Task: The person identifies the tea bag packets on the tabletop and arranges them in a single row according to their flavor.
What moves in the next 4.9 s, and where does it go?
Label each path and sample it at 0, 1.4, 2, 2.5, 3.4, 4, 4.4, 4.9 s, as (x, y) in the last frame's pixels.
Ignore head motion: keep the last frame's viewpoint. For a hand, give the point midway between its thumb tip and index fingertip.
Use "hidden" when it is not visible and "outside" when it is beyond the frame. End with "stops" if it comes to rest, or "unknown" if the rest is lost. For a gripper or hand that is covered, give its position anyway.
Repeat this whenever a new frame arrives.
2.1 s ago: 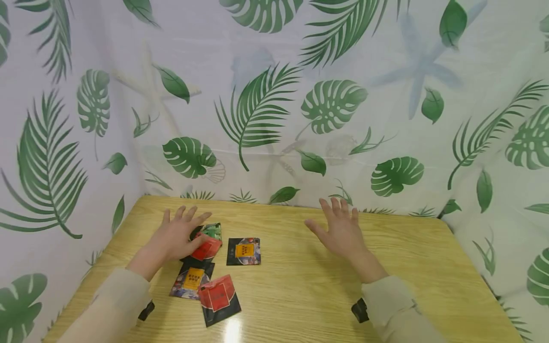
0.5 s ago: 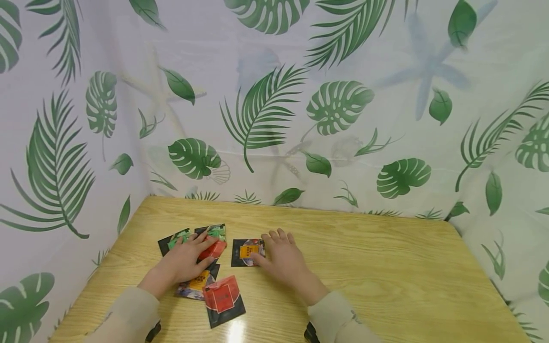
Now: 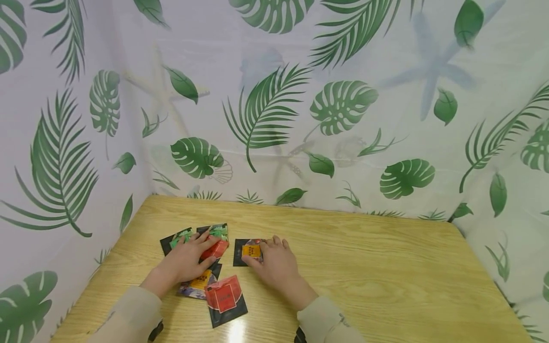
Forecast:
black tea packet with orange label: (250, 252) (262, 251) (268, 249) (287, 245) (304, 242) (318, 240) (328, 238) (328, 238)
right hand: (262, 243) (270, 242) (272, 240) (290, 237) (309, 235) (321, 231) (329, 230) (331, 230)

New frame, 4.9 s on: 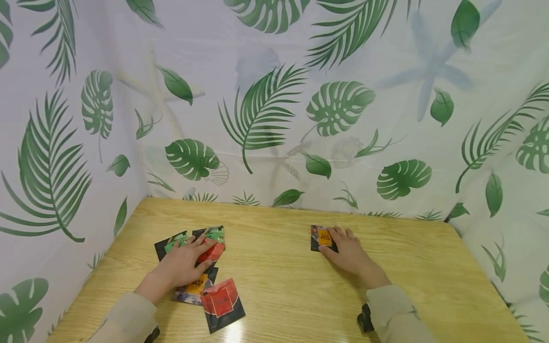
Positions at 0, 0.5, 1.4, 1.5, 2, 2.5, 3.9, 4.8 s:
black tea packet with orange label: (196, 286) (196, 286) (208, 279) (213, 279) (221, 277) (227, 271) (242, 259) (252, 251)
left hand: (228, 244) (222, 246) (233, 277) (236, 278) (241, 267) (242, 265) (261, 250) (270, 242)

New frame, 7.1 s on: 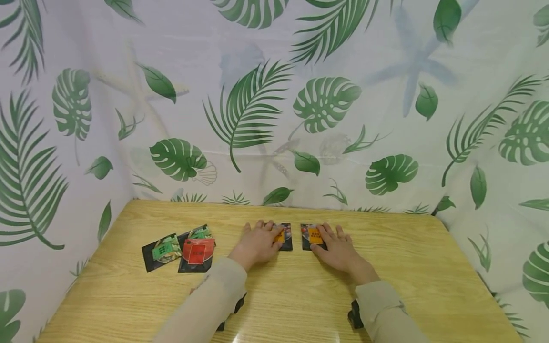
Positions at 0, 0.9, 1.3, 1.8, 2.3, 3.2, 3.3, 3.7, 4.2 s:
red and black tea packet: (196, 255) (196, 255) (196, 255) (196, 255) (196, 255) (199, 256) (201, 256) (214, 257) (229, 254)

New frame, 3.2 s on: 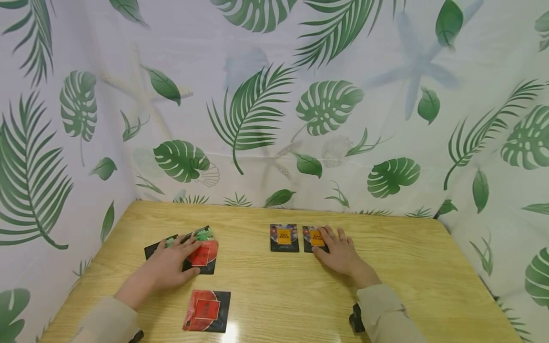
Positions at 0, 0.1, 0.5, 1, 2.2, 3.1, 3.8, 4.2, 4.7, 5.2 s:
red and black tea packet: (201, 257) (203, 257) (216, 258) (231, 255) (244, 243) (250, 239) stops
left hand: (217, 248) (219, 248) (231, 248) (245, 245) (256, 236) (263, 231) unknown

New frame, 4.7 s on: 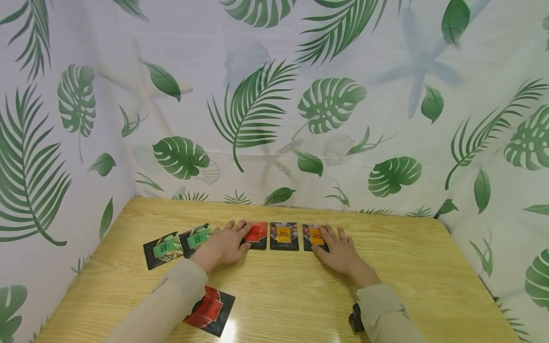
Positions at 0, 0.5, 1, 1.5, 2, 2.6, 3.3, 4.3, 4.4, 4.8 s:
red and black tea packet: (209, 311) (209, 311) (209, 311) (209, 311) (209, 310) (208, 306) (211, 294) (217, 271) (217, 268) (216, 262)
left hand: (263, 228) (261, 227) (247, 229) (235, 249) (231, 277) (231, 285) (232, 282) (239, 261) (239, 258) (237, 251)

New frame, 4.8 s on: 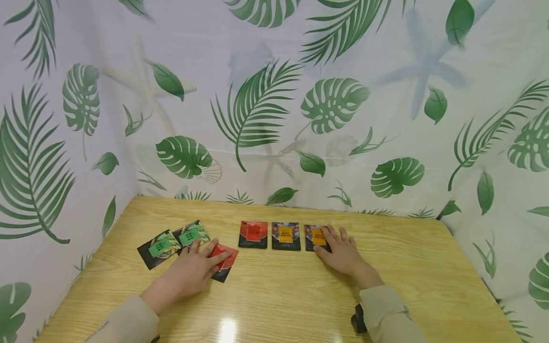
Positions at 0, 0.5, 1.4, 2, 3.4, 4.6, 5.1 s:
red and black tea packet: (218, 261) (213, 254) (217, 240) (220, 235) stops
left hand: (239, 251) (233, 244) (237, 232) (240, 226) (229, 223) (196, 228) (206, 225)

